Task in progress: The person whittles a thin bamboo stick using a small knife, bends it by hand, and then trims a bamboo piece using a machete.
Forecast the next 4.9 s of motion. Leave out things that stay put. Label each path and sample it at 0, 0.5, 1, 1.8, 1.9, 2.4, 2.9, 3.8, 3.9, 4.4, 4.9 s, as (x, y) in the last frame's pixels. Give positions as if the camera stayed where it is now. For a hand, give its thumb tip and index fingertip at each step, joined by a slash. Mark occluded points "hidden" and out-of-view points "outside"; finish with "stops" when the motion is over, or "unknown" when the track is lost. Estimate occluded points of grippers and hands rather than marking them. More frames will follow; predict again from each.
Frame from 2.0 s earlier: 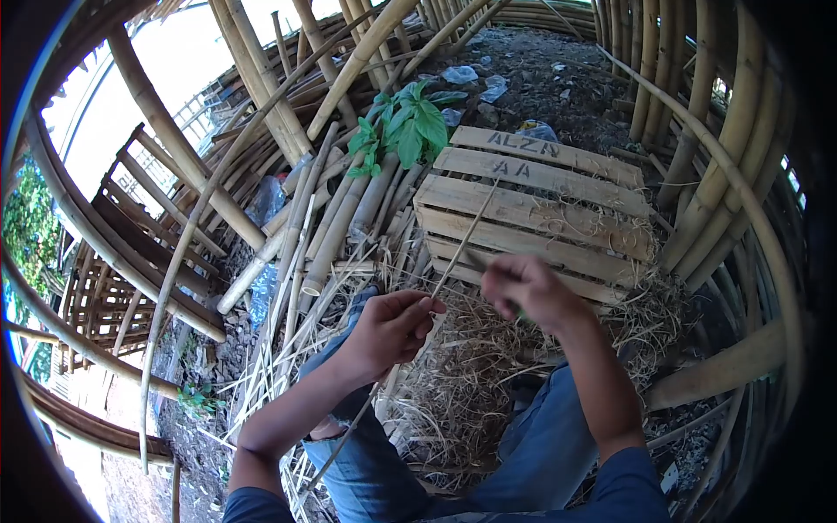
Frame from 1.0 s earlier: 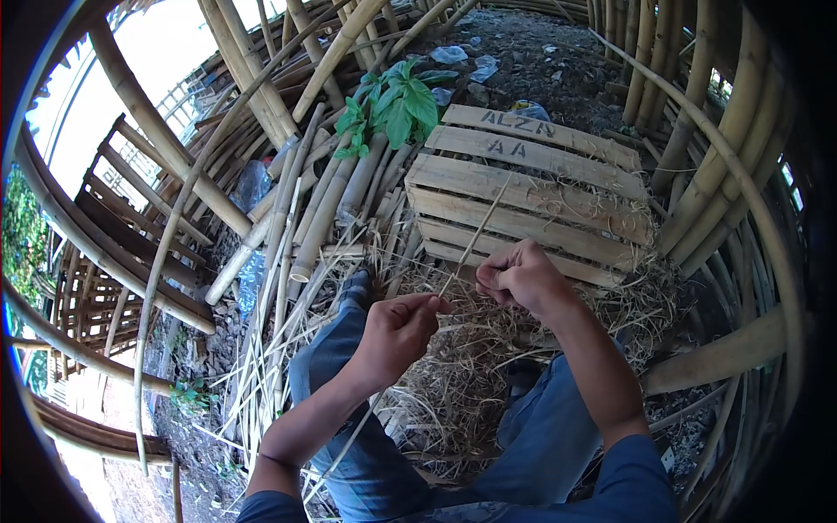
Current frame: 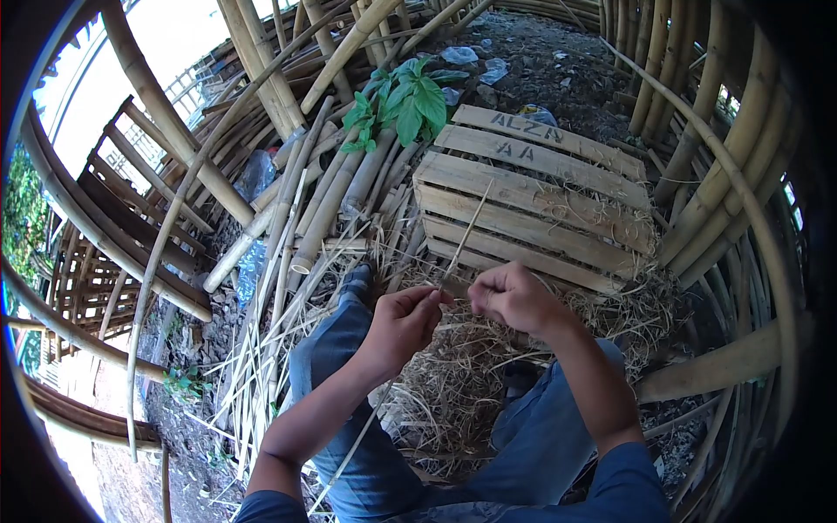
thin whittled bamboo stick: (421, 322) (425, 326) (413, 330) (417, 339) (420, 340) (428, 355) (432, 350) (202, 243) (194, 235) (229, 230) (220, 195)
small green-handled knife: (467, 292) (463, 287) (506, 247) (469, 280) (489, 249) (560, 256) (551, 240) (598, 239) (596, 243) (569, 233) (553, 242)
left hand: (437, 292)/(452, 302) (440, 297)/(454, 308) (421, 308)/(437, 316) (429, 319)/(438, 319) (432, 320)/(441, 320) (438, 345)/(450, 346) (443, 341)/(452, 343) (197, 264)/(192, 247) (186, 249)/(178, 231) (211, 240)/(202, 236) (199, 213)/(195, 211)
right hand: (467, 293)/(476, 310) (465, 283)/(473, 302) (508, 243)/(508, 274) (461, 283)/(459, 294) (489, 252)/(482, 263) (552, 203)/(548, 216) (519, 235)/(520, 240) (600, 205)/(595, 202) (601, 201)/(598, 189) (546, 228)/(569, 179) (532, 231)/(554, 182)

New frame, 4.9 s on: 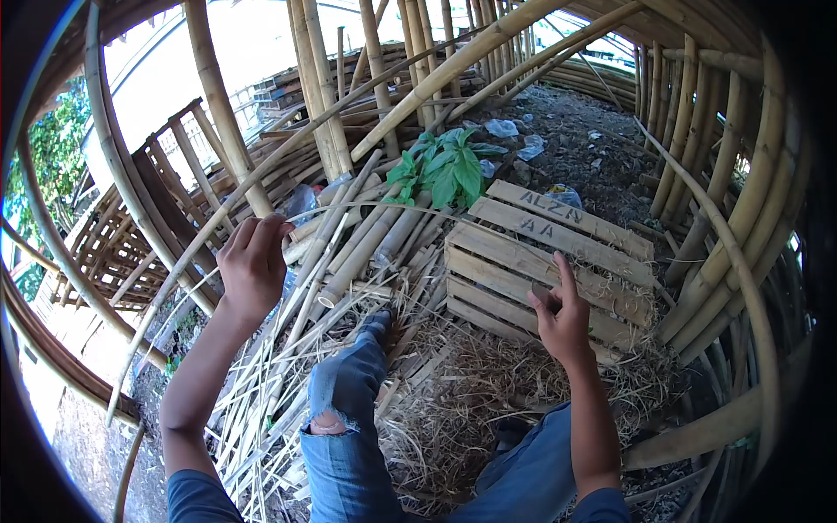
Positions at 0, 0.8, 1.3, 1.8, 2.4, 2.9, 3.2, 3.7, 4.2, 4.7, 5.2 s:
thin whittled bamboo stick: (303, 217) (385, 298) (403, 284) (427, 279) (233, 316) (248, 417) (244, 433) (241, 445) hidden hidden hidden
small green-handled knife: (553, 303) (599, 290) (604, 285) (599, 289) (620, 285) (596, 335) (561, 341) (523, 357) (497, 358) (481, 353) (477, 351)
left hand: (283, 225)/(281, 223) (348, 313)/(342, 307) (303, 297)/(307, 292) (296, 290)/(294, 290) (239, 315)/(236, 319) (255, 442)/(258, 448) (254, 458)/(258, 462) (254, 471)/(256, 470) (283, 404)/(275, 399) (345, 345)/(346, 343) (338, 338)/(342, 333)
right hand: (538, 293)/(560, 254) (588, 276)/(595, 275) (593, 276)/(597, 267) (594, 280)/(598, 270) (608, 270)/(608, 268) (596, 288)/(595, 301) (561, 305)/(552, 310) (518, 319)/(510, 316) (501, 314)/(493, 315) (483, 308)/(474, 314) (481, 307)/(471, 315)

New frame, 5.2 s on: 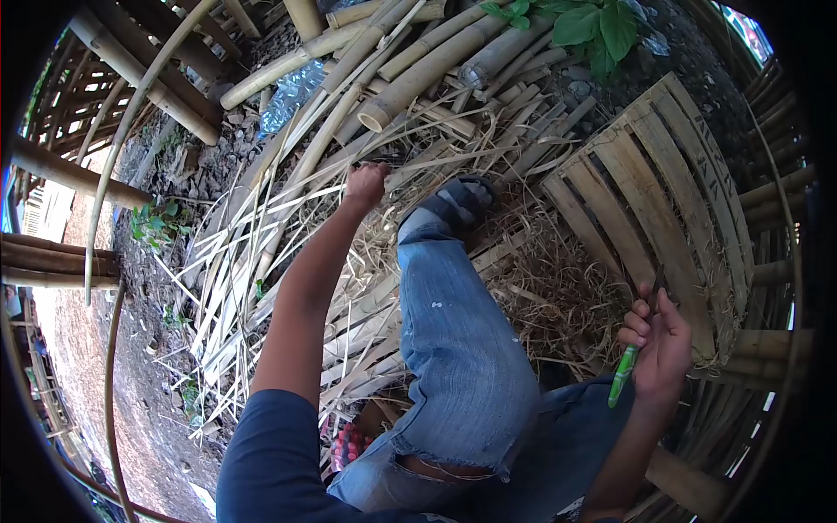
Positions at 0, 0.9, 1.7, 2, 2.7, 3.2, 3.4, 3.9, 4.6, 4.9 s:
small green-handled knife: (632, 353) (632, 355) (629, 347) (626, 343) (641, 337) (642, 343) (642, 342) (654, 336) (666, 342) (683, 337)
long pale bamboo strip: (353, 186) (359, 175) (328, 174) (329, 155) (307, 209) (307, 209) (307, 209) hidden hidden hidden
wide flat bamboo slat: hidden hidden hidden hidden (341, 372) (341, 372) (344, 377) (347, 373) (447, 363) (300, 363)
left hand: (378, 181)/(385, 175) (381, 174)/(376, 176) (387, 158)/(392, 148) (391, 135)/(397, 124) (324, 221)/(324, 217) (384, 353)/(375, 341) (371, 352)/(373, 343) (383, 364)/(385, 364) (370, 368)/(370, 369) (274, 369)/(268, 369)
right hand: (667, 290)/(645, 286) (668, 291)/(645, 287) (664, 284)/(643, 281) (664, 283)/(642, 282) (666, 297)/(650, 280) (674, 298)/(656, 280) (674, 302)/(656, 286) (680, 305)/(664, 292) (696, 310)/(684, 300) (711, 316)/(703, 304)

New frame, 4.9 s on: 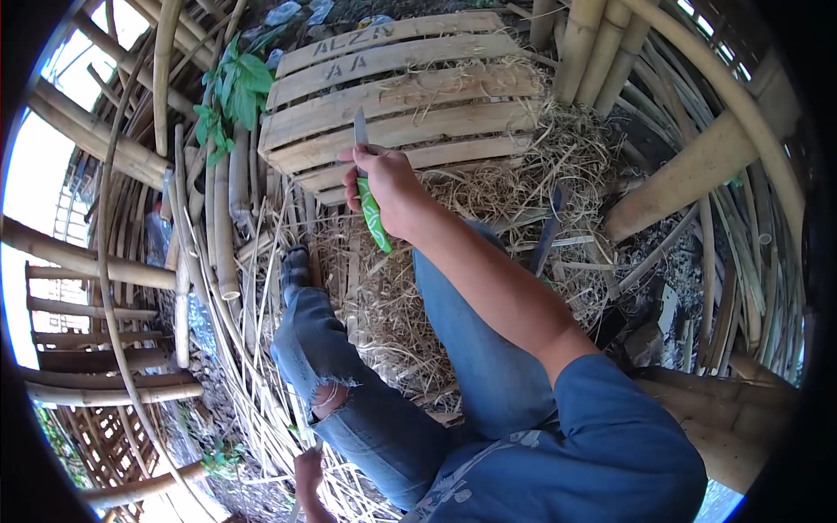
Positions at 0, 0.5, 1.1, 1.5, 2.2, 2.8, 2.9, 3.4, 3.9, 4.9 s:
small green-handled knife: (366, 187) (486, 250) (547, 286) hidden hidden hidden hidden hidden hidden hidden
wide flat bamboo slat: (322, 438) (140, 387) (55, 260) (74, 261) (64, 321) (84, 378) (94, 393) (145, 465) (265, 489) (245, 464)
dark-handled machete: (545, 242) (545, 242) (545, 242) (544, 247) (541, 248) (549, 254) (554, 265) (469, 248) (207, 453) (268, 367)
left hand: (319, 455)/(317, 459) (185, 421)/(171, 413) unknown
right hand: (359, 151)/(341, 162) (537, 238)/(532, 244) (530, 315)/(548, 303) (512, 303)/(532, 294) (514, 294)/(528, 288) (532, 286)/(532, 289) (543, 283)/(540, 287) (489, 352)/(499, 328) (337, 455)/(363, 446) (354, 379)/(385, 384)

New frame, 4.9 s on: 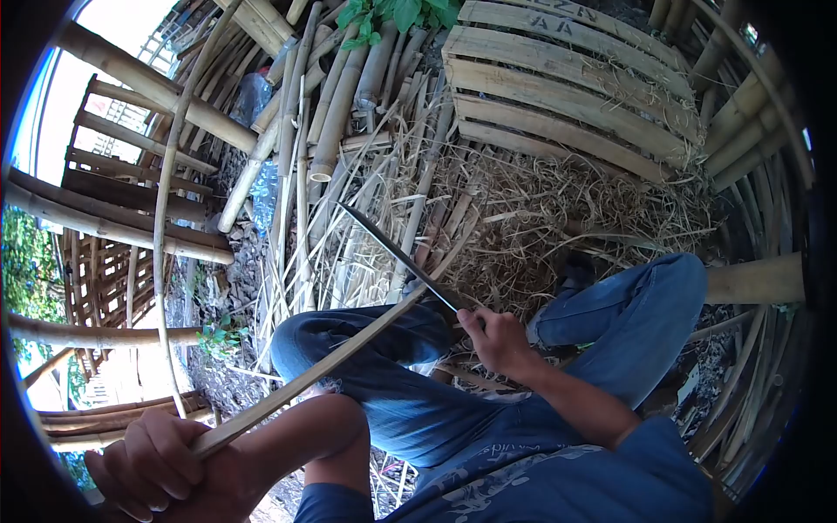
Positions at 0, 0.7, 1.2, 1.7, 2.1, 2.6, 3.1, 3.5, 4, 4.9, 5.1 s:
wide flat bamboo slat: (314, 373) (288, 381) (299, 394) (253, 417) (207, 421) (187, 395) (174, 375) (65, 353) hidden (592, 28) (593, 50)
dark-handled machete: (412, 265) (398, 260) (408, 256) (437, 247) (424, 243) (462, 228) (448, 192) (428, 144) (388, 48) (624, 21) (661, 30)
right hand: (464, 314)/(479, 331) (459, 315)/(472, 332) (465, 308)/(483, 319) (484, 286)/(503, 294) (479, 286)/(504, 292) (511, 287)/(525, 299) (553, 249)/(546, 271) (459, 327)/(463, 264) (440, 296)/(449, 268) (603, 84)/(616, 107) (678, 71)/(646, 96)

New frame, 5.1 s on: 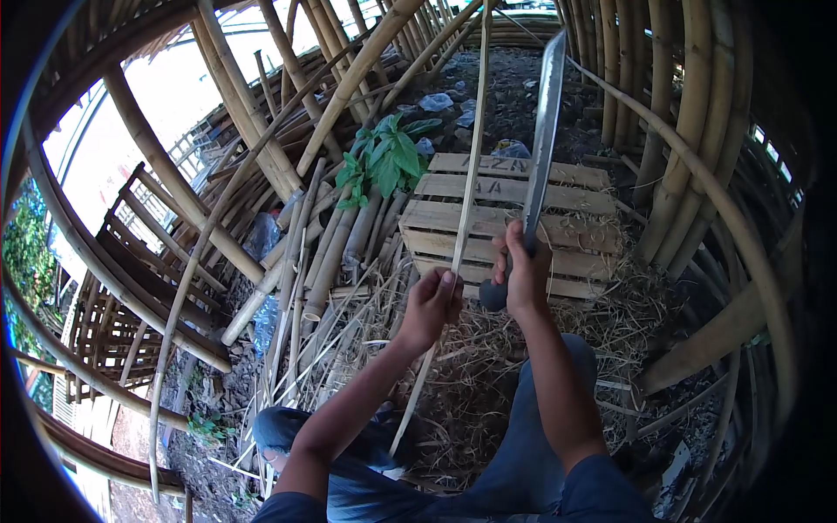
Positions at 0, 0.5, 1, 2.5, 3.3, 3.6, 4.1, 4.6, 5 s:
wide flat bamboo slat: (466, 222) (416, 237) (475, 296) (416, 326) (406, 281) (406, 275) (415, 276) (405, 311) (412, 308)
dark-handled machete: (538, 177) (530, 165) (505, 200) (429, 271) (398, 273) (381, 271) (395, 264) (417, 259) (437, 277)
left hand: (448, 272)/(457, 282) (412, 230)/(429, 242) (404, 314)/(437, 323) (395, 411)/(426, 423) (409, 402)/(404, 406) (395, 393)/(385, 377) (337, 397)/(356, 380) (371, 440)/(380, 421) (400, 434)/(406, 419)
right hand: (513, 221)/(499, 246) (541, 237)/(519, 259) (466, 264)/(474, 277) (404, 319)/(414, 330) (387, 345)/(398, 356) (386, 337)/(404, 351) (388, 328)/(407, 343) (397, 317)/(411, 329) (410, 301)/(406, 308)

